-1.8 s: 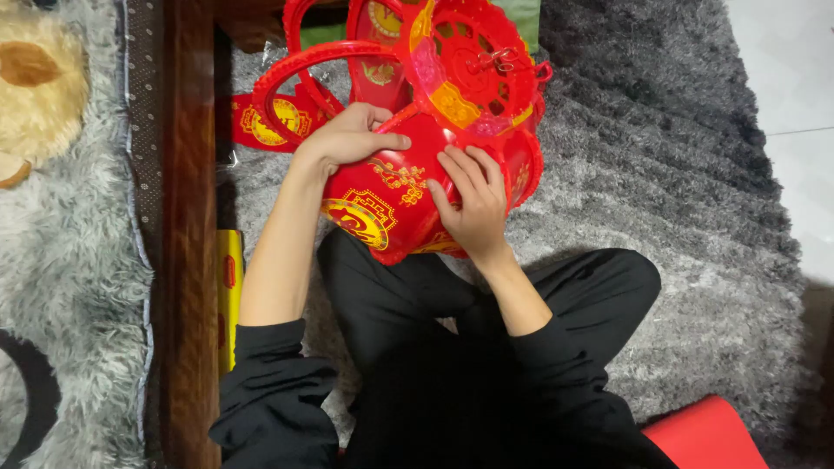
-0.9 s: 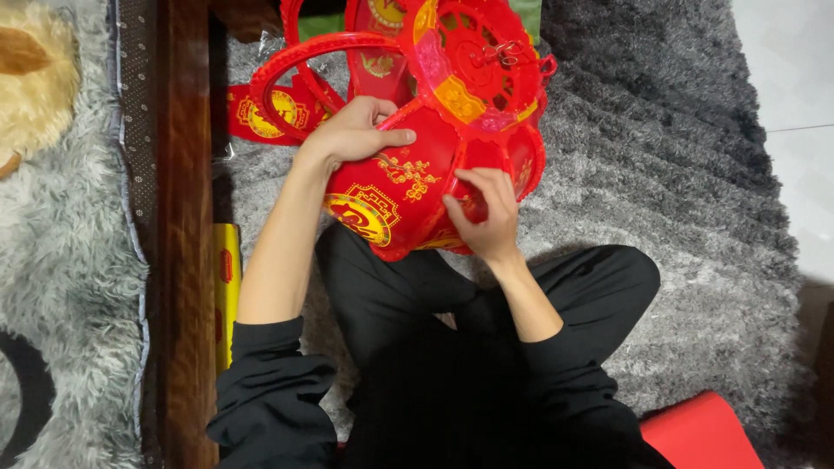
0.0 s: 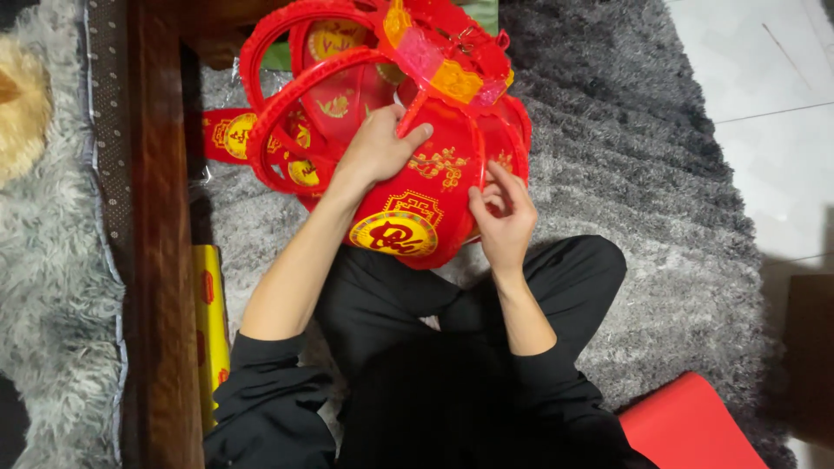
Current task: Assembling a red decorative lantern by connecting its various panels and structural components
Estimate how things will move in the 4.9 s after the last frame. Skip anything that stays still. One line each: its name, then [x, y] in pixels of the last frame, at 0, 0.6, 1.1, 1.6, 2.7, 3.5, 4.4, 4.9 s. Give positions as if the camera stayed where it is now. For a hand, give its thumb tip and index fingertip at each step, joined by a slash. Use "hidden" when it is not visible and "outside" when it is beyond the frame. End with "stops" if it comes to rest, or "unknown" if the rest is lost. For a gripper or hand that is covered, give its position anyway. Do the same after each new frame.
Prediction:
red plastic lantern: [397, 124] [430, 124] [431, 125] [440, 130] [431, 111] [414, 97] stops
left hand: [433, 135]/[417, 136] [451, 152]/[443, 151] [469, 167]/[453, 154] [485, 179]/[472, 163] [423, 207]/[403, 184] [345, 62]/[361, 51] [436, 134]/[425, 114] [436, 124]/[416, 84]
right hand: [470, 188]/[489, 163] [501, 169]/[517, 153] [507, 161]/[520, 151] [517, 152]/[532, 141] [506, 195]/[520, 176] [495, 102]/[505, 71] [479, 126]/[491, 115] [467, 127]/[472, 116]

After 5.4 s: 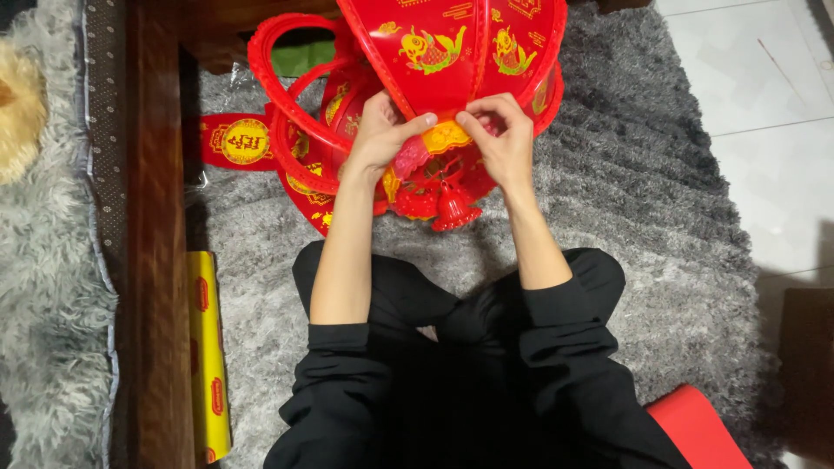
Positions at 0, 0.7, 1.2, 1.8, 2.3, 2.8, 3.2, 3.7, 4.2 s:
left hand: [430, 123]/[422, 95] [437, 117]/[426, 101] [433, 127]/[431, 117] [423, 104]/[386, 64] [433, 105]/[415, 83] [437, 112]/[419, 86] [444, 122]/[422, 95] [443, 141]/[431, 114] [454, 128]/[436, 96]
right hand: [461, 118]/[466, 112] [457, 108]/[469, 109] [457, 111]/[481, 113] [469, 104]/[489, 91] [468, 104]/[488, 92] [472, 104]/[486, 93] [470, 105]/[486, 98] [471, 107]/[487, 100] [476, 118]/[488, 104]

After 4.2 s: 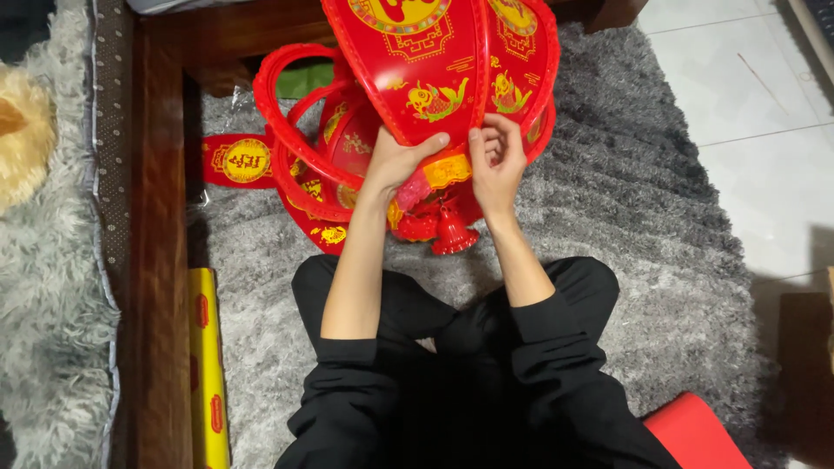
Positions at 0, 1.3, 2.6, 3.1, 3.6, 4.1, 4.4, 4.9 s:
red plastic lantern: [414, 111] [402, 126] [422, 88] [408, 110] [462, 89] [458, 84] [462, 78] [450, 60]
left hand: [453, 140]/[435, 111] [328, 122]/[315, 101] [527, 154]/[503, 107] [393, 172]/[419, 168] [452, 159]/[471, 162] [368, 155]/[371, 155] [341, 200]/[320, 180] [290, 162]/[290, 160]
right hand: [474, 131]/[485, 118] [565, 33]/[565, 20] [545, 124]/[554, 94] [525, 99]/[489, 95] [574, 95]/[540, 88] [558, 107]/[559, 92] [554, 97]/[553, 83] [529, 82]/[513, 71]

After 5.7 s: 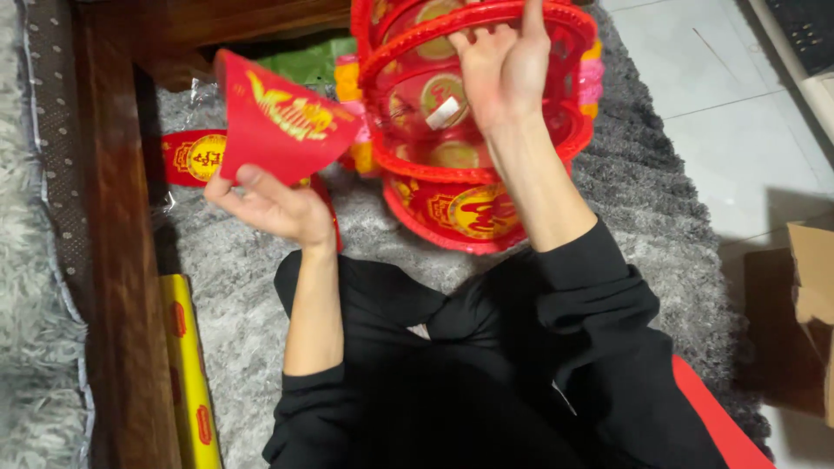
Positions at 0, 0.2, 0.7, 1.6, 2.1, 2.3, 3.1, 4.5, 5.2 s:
red plastic lantern: [469, 111] [466, 122] [470, 151] [467, 151] [473, 176] [473, 176] [463, 157] [410, 79] [391, 89]
red lantern panel printed 'Tấn Tài Tấn Lộc': [280, 115] [308, 81] [384, 105] [618, 28] [503, 44] [486, 56] [475, 96] [432, 135] [434, 135]
left hand: [242, 176]/[239, 168] [320, 150]/[297, 147] [524, 176]/[522, 166] [453, 123]/[433, 108] [415, 114]/[428, 114] [389, 117]/[409, 125] [454, 225]/[420, 204] [406, 121]/[391, 45] [378, 110]/[378, 67]
right hand: outside [521, 4]/[490, 1] [535, 33]/[491, 82] [537, 76]/[549, 51] [474, 109]/[471, 81] [534, 149]/[534, 147] [502, 106]/[526, 56] [476, 114]/[472, 107] [481, 112]/[480, 99]

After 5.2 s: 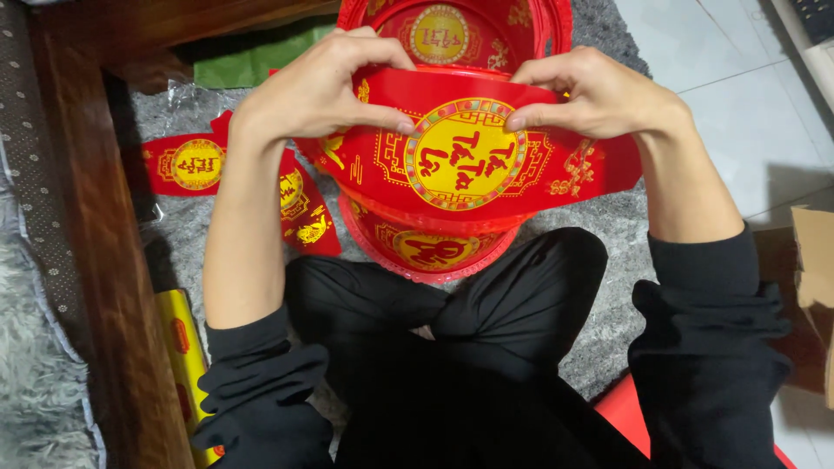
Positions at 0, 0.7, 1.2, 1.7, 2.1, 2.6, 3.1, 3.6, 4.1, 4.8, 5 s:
red plastic lantern: [446, 130] [455, 127] [484, 126] [485, 132] [486, 132] [486, 132] [484, 133] [493, 135] [498, 139] [505, 139] [492, 136]
red lantern panel printed 'Tấn Tài Tấn Lộc': [463, 152] [457, 155] [470, 162] [466, 161] [463, 163] [462, 168] [465, 170] [468, 175] [475, 179] [479, 176] [459, 171]
left hand: [405, 131]/[404, 84] [452, 79]/[425, 73] [460, 102]/[440, 95] [458, 105]/[420, 89] [447, 105]/[446, 101] [448, 115]/[441, 113] [446, 118]/[434, 118] [448, 131]/[447, 122] [455, 135]/[452, 127] [461, 128]/[457, 124] [442, 124]/[441, 117]
right hand: [516, 128]/[513, 112] [509, 137]/[506, 108] [516, 109]/[533, 96] [522, 121]/[493, 89] [516, 127]/[488, 92] [514, 130]/[492, 101] [513, 124]/[498, 117] [520, 138]/[499, 123] [508, 104]/[477, 89] [524, 131]/[484, 92] [545, 126]/[508, 84]

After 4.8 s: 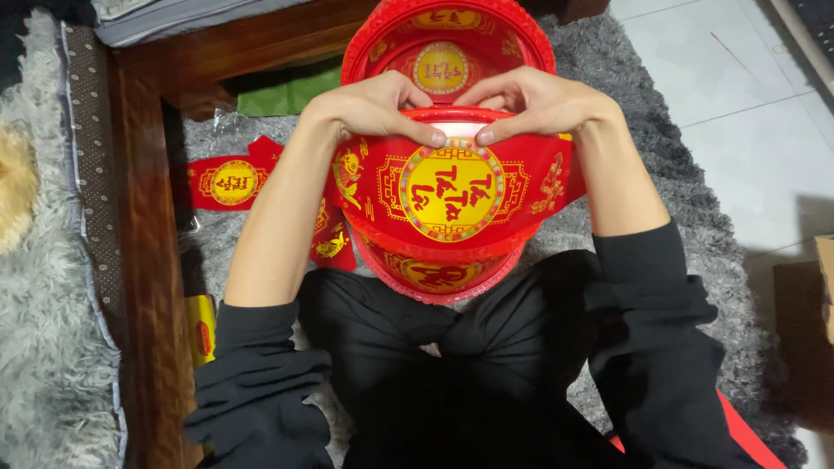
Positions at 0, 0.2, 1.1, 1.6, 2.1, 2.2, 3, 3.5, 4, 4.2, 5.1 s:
red lantern panel printed 'Tấn Tài Tấn Lộc': [451, 188] [434, 183] [419, 184] [421, 185] [426, 183] [428, 183] [439, 177] [457, 179] stops
left hand: [432, 144]/[431, 141] [415, 140]/[417, 135] [433, 138]/[416, 140] [437, 135]/[426, 137] [442, 133]/[433, 133] [446, 133]/[435, 133] [420, 122]/[411, 127] [419, 127]/[418, 131] [416, 132]/[412, 135] [420, 131]/[424, 128] [433, 141]/[471, 103]
right hand: [490, 147]/[455, 113] [512, 144]/[480, 107] [479, 137]/[453, 118] [479, 143]/[462, 122] [496, 145]/[467, 110] [500, 146]/[468, 109] [509, 134]/[490, 117] [478, 125]/[465, 105] [478, 129]/[465, 108] [480, 128]/[468, 108] [493, 140]/[473, 109]

